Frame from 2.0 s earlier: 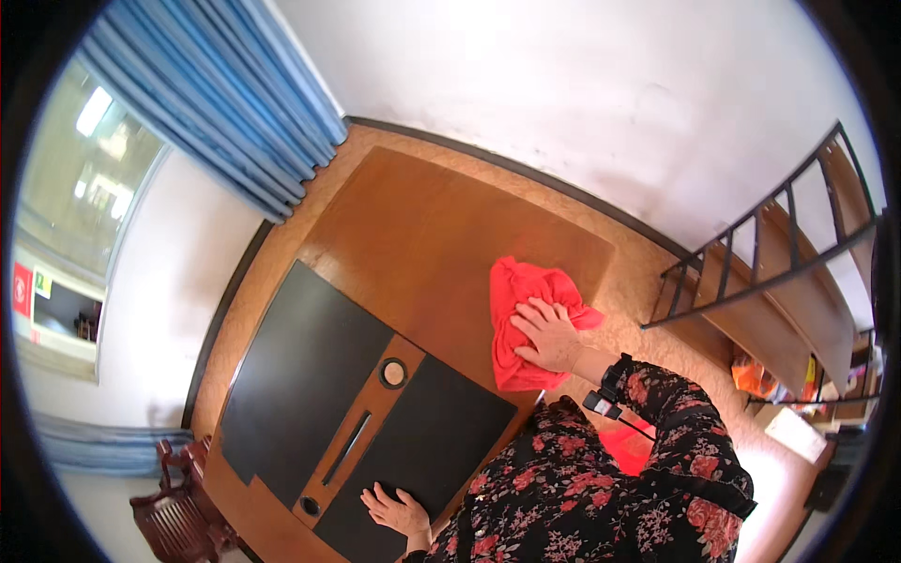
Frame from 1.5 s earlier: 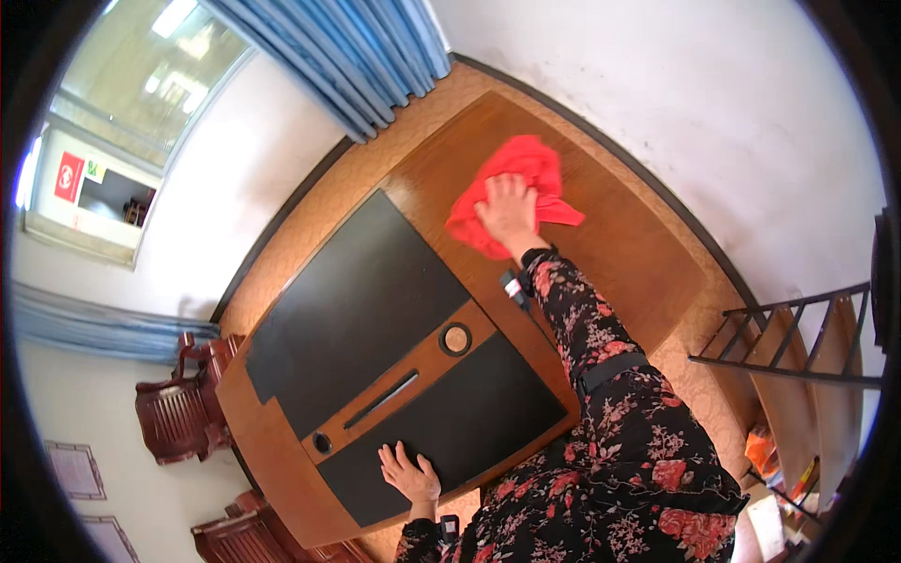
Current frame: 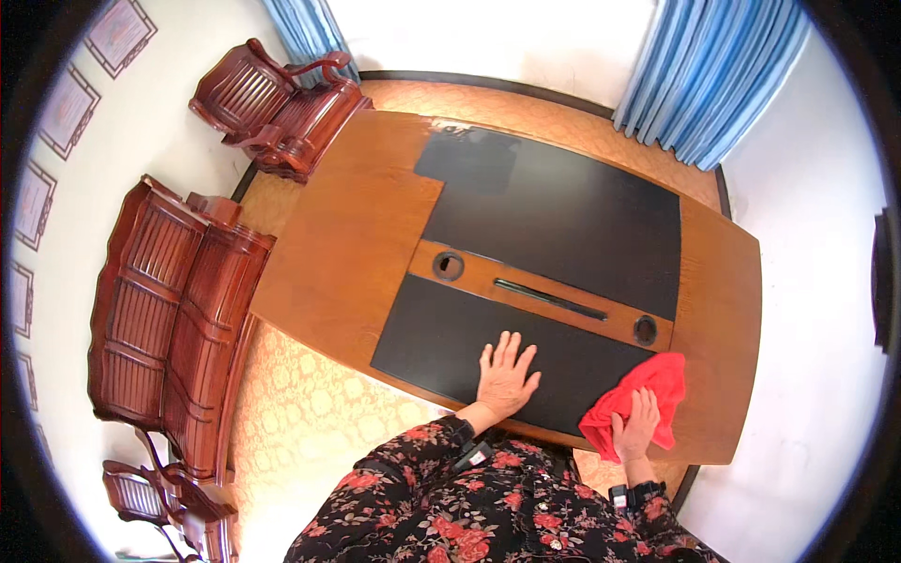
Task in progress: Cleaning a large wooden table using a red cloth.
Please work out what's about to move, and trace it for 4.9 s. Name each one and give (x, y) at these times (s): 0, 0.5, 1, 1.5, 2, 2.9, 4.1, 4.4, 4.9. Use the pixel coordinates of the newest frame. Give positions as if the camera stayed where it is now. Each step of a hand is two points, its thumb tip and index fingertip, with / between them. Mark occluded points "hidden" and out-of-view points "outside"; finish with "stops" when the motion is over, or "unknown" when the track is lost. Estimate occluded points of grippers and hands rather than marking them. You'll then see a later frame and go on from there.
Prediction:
red cloth: (638, 404) (438, 301) (471, 345) (717, 377) (533, 237) (608, 356) (562, 362) (531, 339) (377, 310)
left hand: (536, 376)/(532, 346) (373, 375)/(357, 352) (393, 349)/(376, 328) (426, 345)/(409, 324) (437, 350)/(417, 329) (374, 416)/(374, 408) unknown
right hand: (614, 416)/(637, 392) (411, 328)/(413, 294) (468, 379)/(463, 347) (716, 359)/(730, 360) (503, 253)/(514, 232) (584, 366)/(603, 341) (545, 380)/(560, 353) (509, 353)/(520, 326) (371, 340)/(361, 312)

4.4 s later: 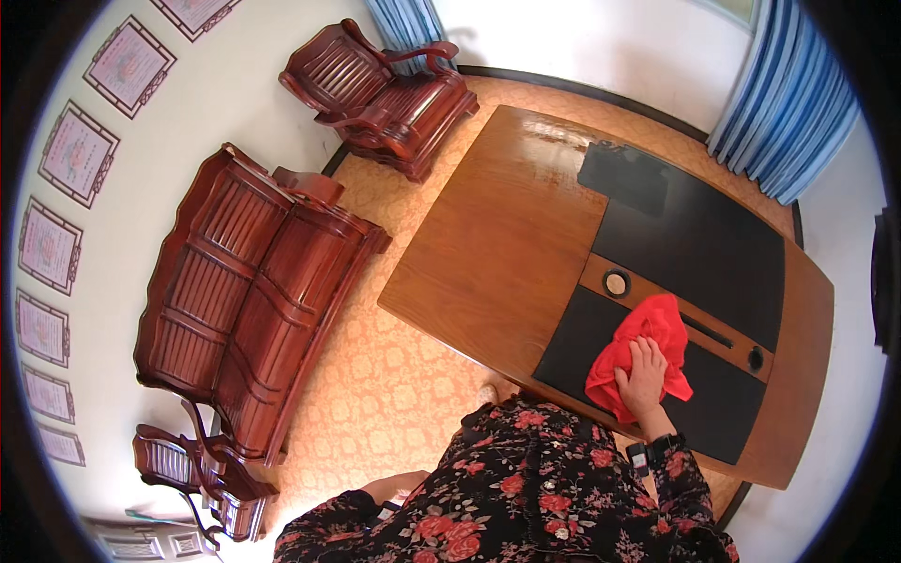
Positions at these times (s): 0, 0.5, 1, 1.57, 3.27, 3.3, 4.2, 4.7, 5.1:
red cloth: (642, 358) (495, 312) (692, 360) (558, 307) (597, 280) (607, 269) (568, 253) (591, 309) (677, 370)
right hand: (619, 369)/(634, 343) (485, 342)/(478, 312) (677, 363)/(697, 344) (539, 320)/(551, 292) (594, 295)/(593, 263) (604, 285)/(604, 254) (553, 267)/(562, 239) (572, 313)/(595, 305) (680, 359)/(691, 379)

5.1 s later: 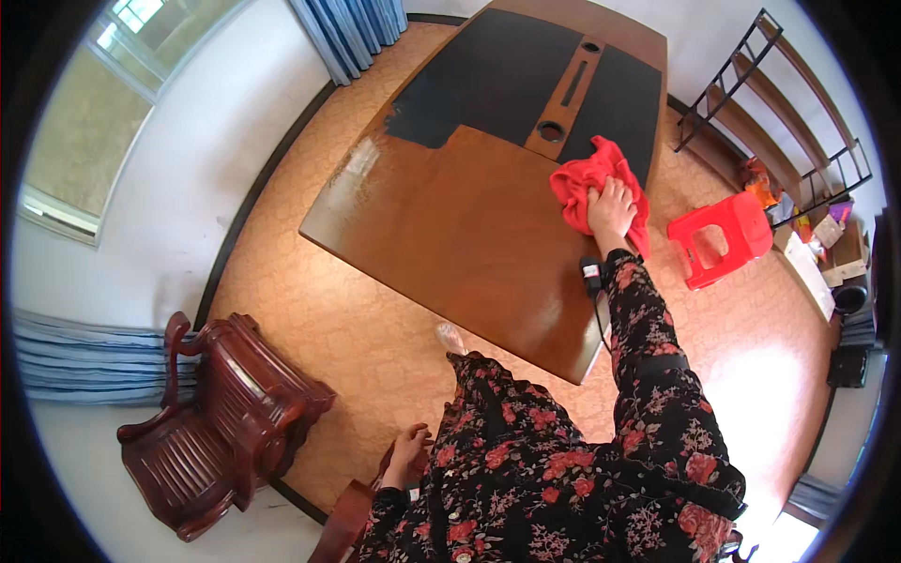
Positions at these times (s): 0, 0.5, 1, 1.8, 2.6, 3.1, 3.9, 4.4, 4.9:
red cloth: (601, 194) (527, 171) (498, 197) (459, 228) (480, 228) (532, 120) (716, 247) (648, 148) (662, 149)
left hand: (427, 430)/(430, 425) (332, 350)/(332, 350) (312, 197)/(304, 201) (321, 201)/(323, 220) (331, 193)/(333, 214) (367, 185)/(365, 206) (248, 201)/(248, 214) (251, 166)/(251, 177) (343, 133)/(342, 145)
right hand: (591, 192)/(610, 178) (502, 180)/(517, 163) (497, 214)/(496, 190) (460, 259)/(454, 229) (488, 255)/(478, 226) (508, 120)/(530, 107) (704, 221)/(723, 238) (629, 131)/(652, 136) (646, 129)/(670, 138)

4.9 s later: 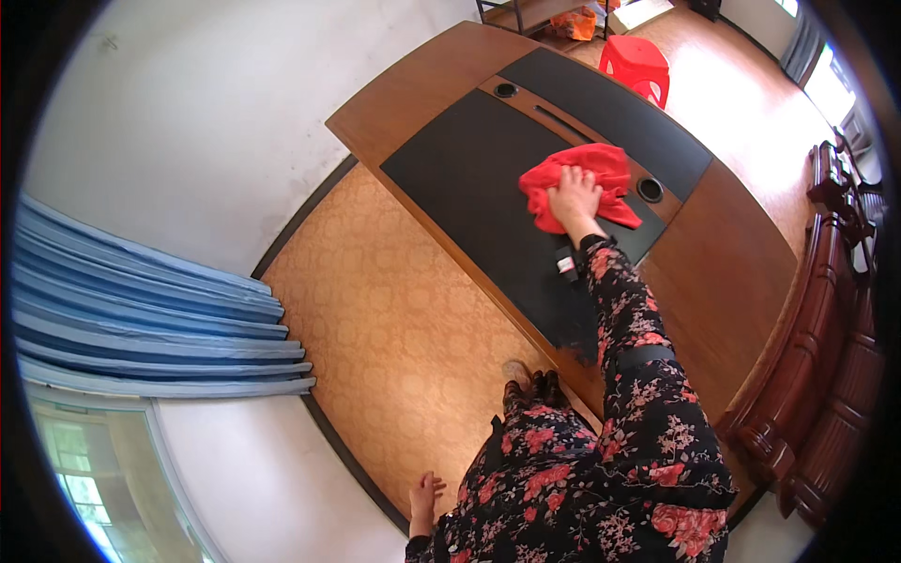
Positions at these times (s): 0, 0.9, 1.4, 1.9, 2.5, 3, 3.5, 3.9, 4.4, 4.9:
red cloth: (577, 186) (539, 174) (494, 212) (486, 120) (585, 191) (441, 168) (467, 139) (456, 145) (387, 107) (485, 183)
left hand: (430, 473)/(436, 473) (342, 307)/(348, 313) (355, 255)/(361, 261) (339, 181)/(344, 190) (339, 130)/(348, 149) (341, 129)/(347, 150) (351, 134)/(357, 147) (338, 119)/(340, 124) (352, 120)/(353, 126) (338, 117)/(341, 130)
right hand: (551, 190)/(566, 167) (522, 175)/(543, 156) (491, 229)/(496, 199) (472, 129)/(482, 114) (574, 186)/(596, 179) (436, 192)/(438, 166) (454, 148)/(463, 131) (450, 156)/(460, 135) (377, 121)/(381, 109) (476, 191)/(487, 174)

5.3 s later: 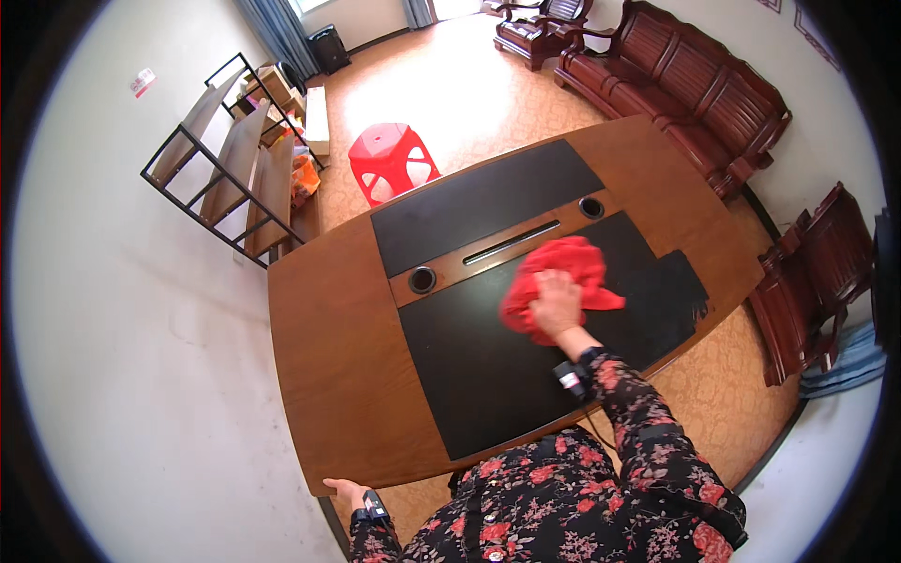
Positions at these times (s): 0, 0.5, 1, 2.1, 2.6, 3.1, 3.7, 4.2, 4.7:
red cloth: (558, 287) (552, 279) (517, 366) (588, 273) (581, 317) (476, 364) (440, 323) (415, 368) (360, 421)
left hand: (320, 479)/(344, 479) (326, 481)/(340, 492) (322, 478)/(341, 485) (319, 475)/(342, 483) (322, 479)/(342, 487) (321, 478)/(341, 485) (323, 479)/(339, 487) (306, 487)/(308, 490) (308, 463)/(322, 462)
right hand: (536, 301)/(539, 274) (554, 291)/(542, 268) (543, 388)/(516, 377) (577, 281)/(583, 257) (593, 328)/(576, 311) (499, 385)/(475, 374) (431, 350)/(417, 328) (418, 379)/(396, 359) (388, 446)/(360, 434)

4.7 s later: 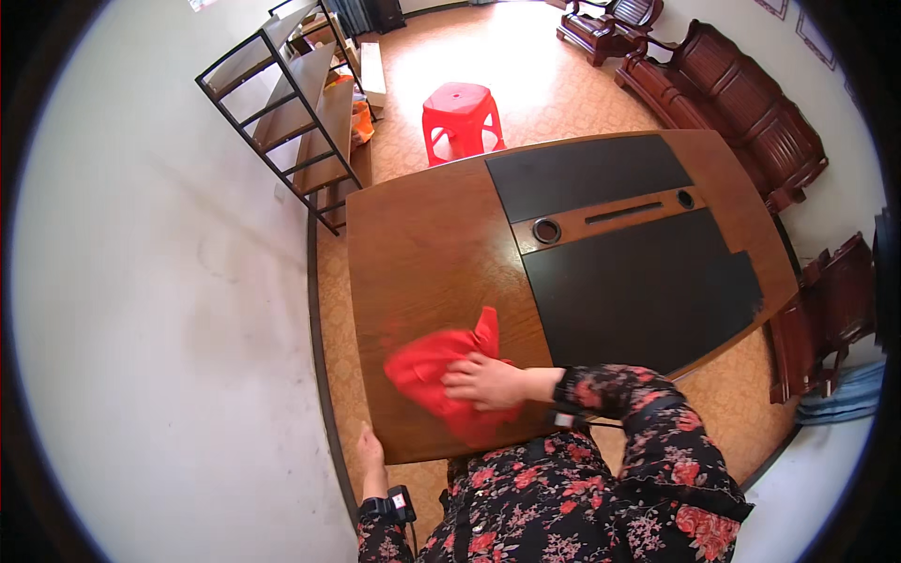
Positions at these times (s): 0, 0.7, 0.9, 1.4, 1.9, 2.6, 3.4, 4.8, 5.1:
red cloth: (450, 377) (419, 368) (504, 357) (415, 369) (505, 268) (685, 289) (426, 400) (416, 325) (530, 371)
left hand: (361, 423)/(373, 424) (370, 416)/(377, 419) (373, 412)/(380, 417) (370, 413)/(377, 415) (374, 406)/(382, 411) (358, 408)/(365, 414) (351, 422)/(359, 425) (352, 221)/(351, 212) (386, 203)/(386, 200)
right hand: (479, 407)/(450, 392) (441, 399)/(415, 383) (521, 373)/(499, 353) (436, 400)/(412, 383) (489, 282)/(494, 254) (676, 293)/(688, 275) (435, 421)/(423, 397) (411, 355)/(411, 324) (515, 375)/(539, 361)

